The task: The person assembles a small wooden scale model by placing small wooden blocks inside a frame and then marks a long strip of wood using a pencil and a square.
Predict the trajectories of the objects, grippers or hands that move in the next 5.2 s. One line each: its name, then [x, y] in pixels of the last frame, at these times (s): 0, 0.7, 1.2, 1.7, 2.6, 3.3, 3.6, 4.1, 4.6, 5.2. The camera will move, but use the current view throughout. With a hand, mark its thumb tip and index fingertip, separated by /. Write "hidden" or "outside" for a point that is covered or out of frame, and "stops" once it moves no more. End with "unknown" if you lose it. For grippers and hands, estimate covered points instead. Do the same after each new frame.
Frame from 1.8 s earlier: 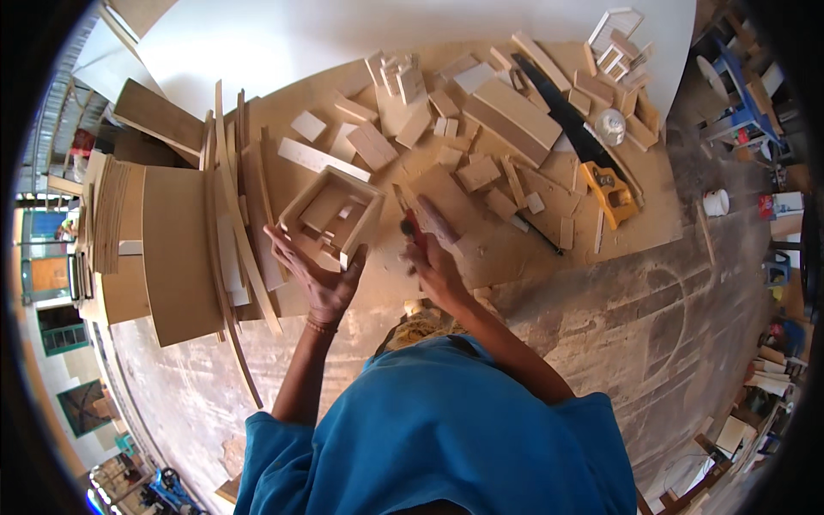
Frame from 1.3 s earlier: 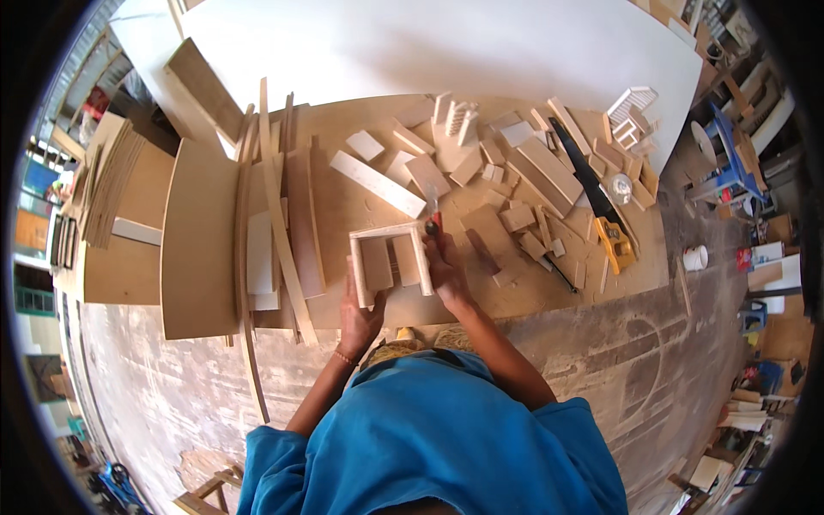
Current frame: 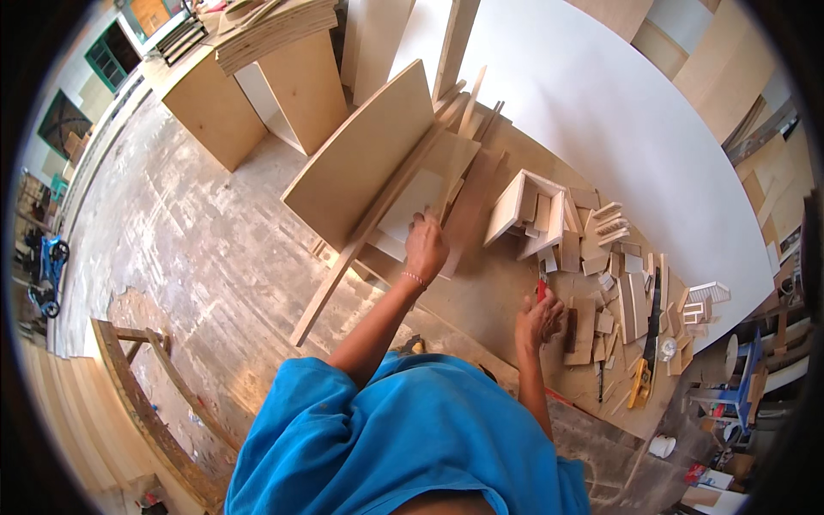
red utility knife: [541, 288] [548, 308] stops
long thin wooden strip: [453, 167] [503, 172] [538, 162] [591, 200] [629, 240] [628, 231] [627, 228] [621, 231] [618, 225] [618, 223]
left hand: [437, 235]/[428, 210] [490, 245]/[489, 238] [558, 179]/[556, 182] [615, 274]/[611, 270] [503, 178]/[498, 169] [510, 178]/[506, 167] [509, 177]/[508, 162] [509, 179]/[510, 165] stops
right hand: [529, 300]/[547, 291] [491, 298]/[485, 295] [578, 352]/[595, 343] [598, 226]/[602, 181] [623, 243]/[619, 226] [624, 237]/[619, 218] [623, 235]/[618, 215] [583, 215]/[563, 195] [574, 210]/[557, 189] [574, 208]/[559, 189]

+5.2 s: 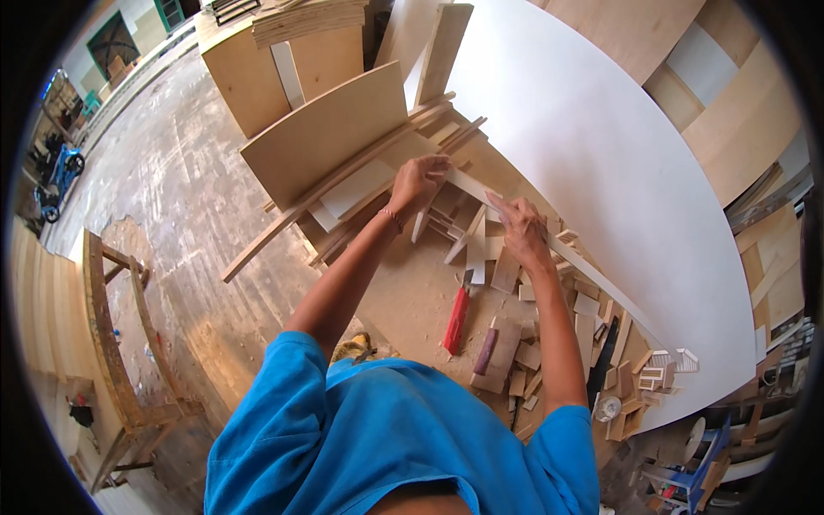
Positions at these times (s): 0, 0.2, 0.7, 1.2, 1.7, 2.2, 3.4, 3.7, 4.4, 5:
long thin wooden strip: [556, 245] [557, 244] [557, 245] [551, 250] [552, 257] [550, 256] [567, 256] [565, 253] [584, 268] [575, 266]
dark green pencil: [515, 416] [515, 416] [515, 416] [515, 416] [515, 416] [515, 416] [515, 416] [515, 416] [515, 416] [542, 337]
left hand: [433, 176]/[446, 160] [434, 176]/[445, 160] [440, 183]/[445, 162] [439, 184]/[437, 169] [435, 183]/[433, 173] [436, 185]/[435, 175] [464, 202]/[476, 195] [466, 199]/[476, 194] [467, 196]/[472, 191] [476, 198]/[475, 195]
right hand: [505, 218]/[490, 194] [505, 217]/[489, 194] [505, 218]/[489, 195] [503, 222]/[486, 200] [499, 229]/[484, 207] [499, 230]/[484, 206] [507, 224]/[488, 201] [513, 221]/[499, 201] [518, 366]/[531, 361] [537, 333]/[546, 327]

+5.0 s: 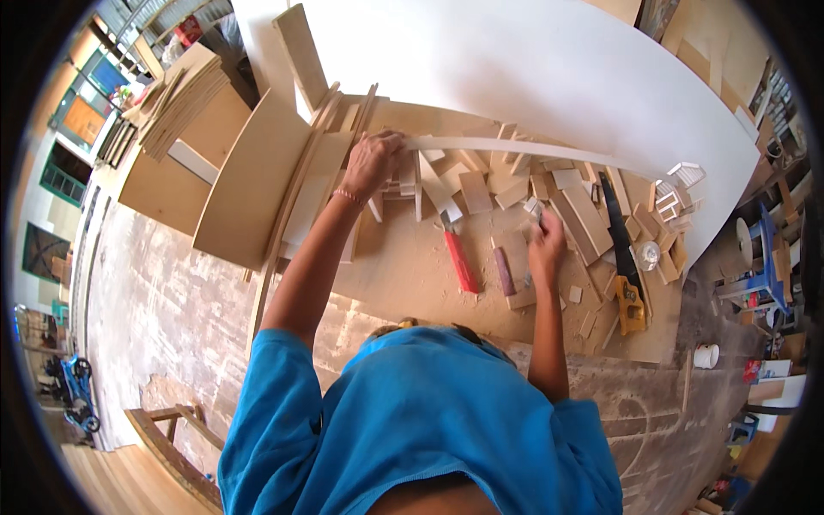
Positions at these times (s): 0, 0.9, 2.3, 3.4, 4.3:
long thin wooden strip: [528, 147] [509, 145] [500, 143] [496, 143] [516, 146]
dark green pencil: [541, 225] [454, 182] [434, 186] [431, 187] [449, 155]
right hand: [537, 227]/[542, 217] [442, 155]/[443, 149] [433, 162]/[435, 155] [435, 165]/[434, 157] [460, 146]/[446, 138]

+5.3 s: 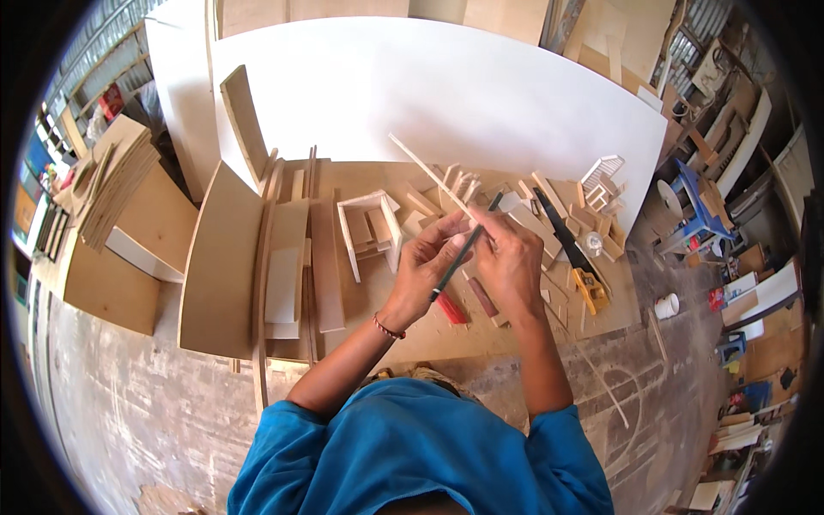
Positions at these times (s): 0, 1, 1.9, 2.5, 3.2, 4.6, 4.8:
long thin wooden strip: [505, 245] [640, 349] [465, 346] [465, 346] [490, 342] [493, 343] [502, 338]
dark green pencil: [466, 247] [713, 344] [560, 353] [535, 321] [579, 302] [582, 332] [582, 334]
small white rectangular straightedge piece: hidden [537, 308] [537, 308] [538, 306] [558, 296] [542, 339] [554, 332]
left hand: [460, 238]/[464, 217] [624, 367]/[634, 331] [479, 345]/[490, 329] [493, 346]/[500, 326] [532, 333]/[530, 320] [528, 344]/[522, 339] [539, 336]/[533, 330]
right hand: [482, 232]/[474, 205] [717, 302]/[719, 297] [552, 335]/[552, 343] [531, 313]/[534, 304] [559, 297]/[563, 295] [576, 322]/[578, 319] [577, 323]/[577, 320]

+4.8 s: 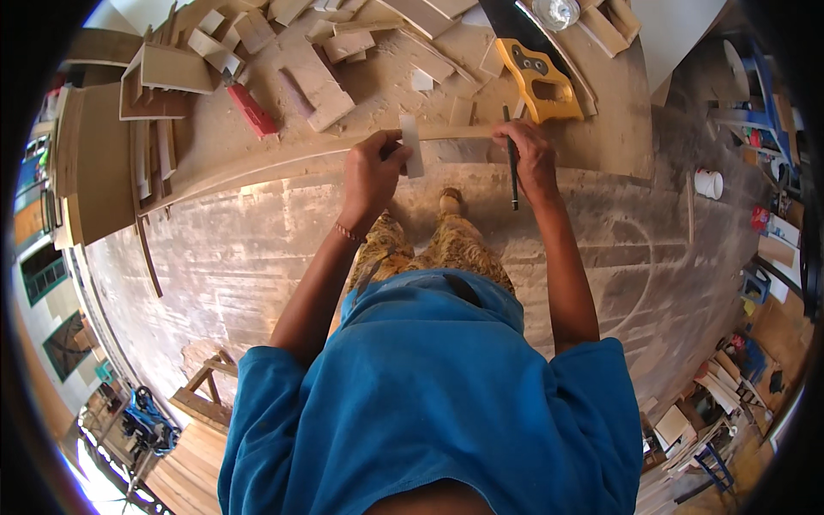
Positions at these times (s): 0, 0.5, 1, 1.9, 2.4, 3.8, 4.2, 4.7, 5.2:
long thin wooden strip: [328, 152] [338, 155] [334, 165] [339, 153] [343, 153] stops
dark green pencil: [511, 158] [506, 168] [503, 189] [499, 169] [499, 171] [499, 171] [494, 171] [524, 175] [519, 177]
small white rectangular straightedge piece: [411, 145] [418, 149] [414, 165] [431, 150] [442, 148] stops
left hand: [405, 148]/[402, 137] [413, 151]/[406, 139] [406, 167]/[402, 156] [423, 152]/[418, 139] [434, 151]/[426, 138] [434, 143]/[425, 135] [432, 144]/[423, 132] [431, 144]/[422, 130] [433, 141]/[431, 135]
right hand: [504, 137]/[501, 130] [503, 145]/[497, 141] [497, 164]/[495, 161] [496, 147]/[493, 143] [496, 149]/[491, 143] [486, 154]/[492, 141] [480, 152]/[485, 143] [514, 148]/[512, 138] [505, 152]/[507, 140]

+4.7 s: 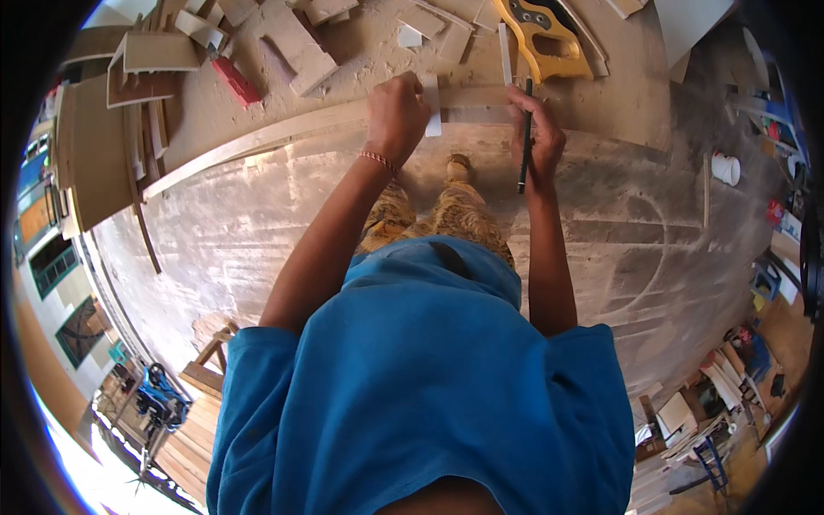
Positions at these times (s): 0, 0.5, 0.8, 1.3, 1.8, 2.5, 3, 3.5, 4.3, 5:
dark green pencil: [525, 136] [520, 138] [516, 139] [547, 148] [562, 138] [540, 142] [563, 141] [494, 132] [474, 137] [463, 150]
right hand: [514, 107]/[512, 95] [504, 110]/[506, 97] [501, 111]/[505, 96] [526, 105]/[527, 90] [543, 106]/[531, 87] [524, 102]/[520, 87] [554, 106]/[542, 90] [464, 108]/[469, 101] [447, 110]/[455, 104] [444, 119]/[451, 111]

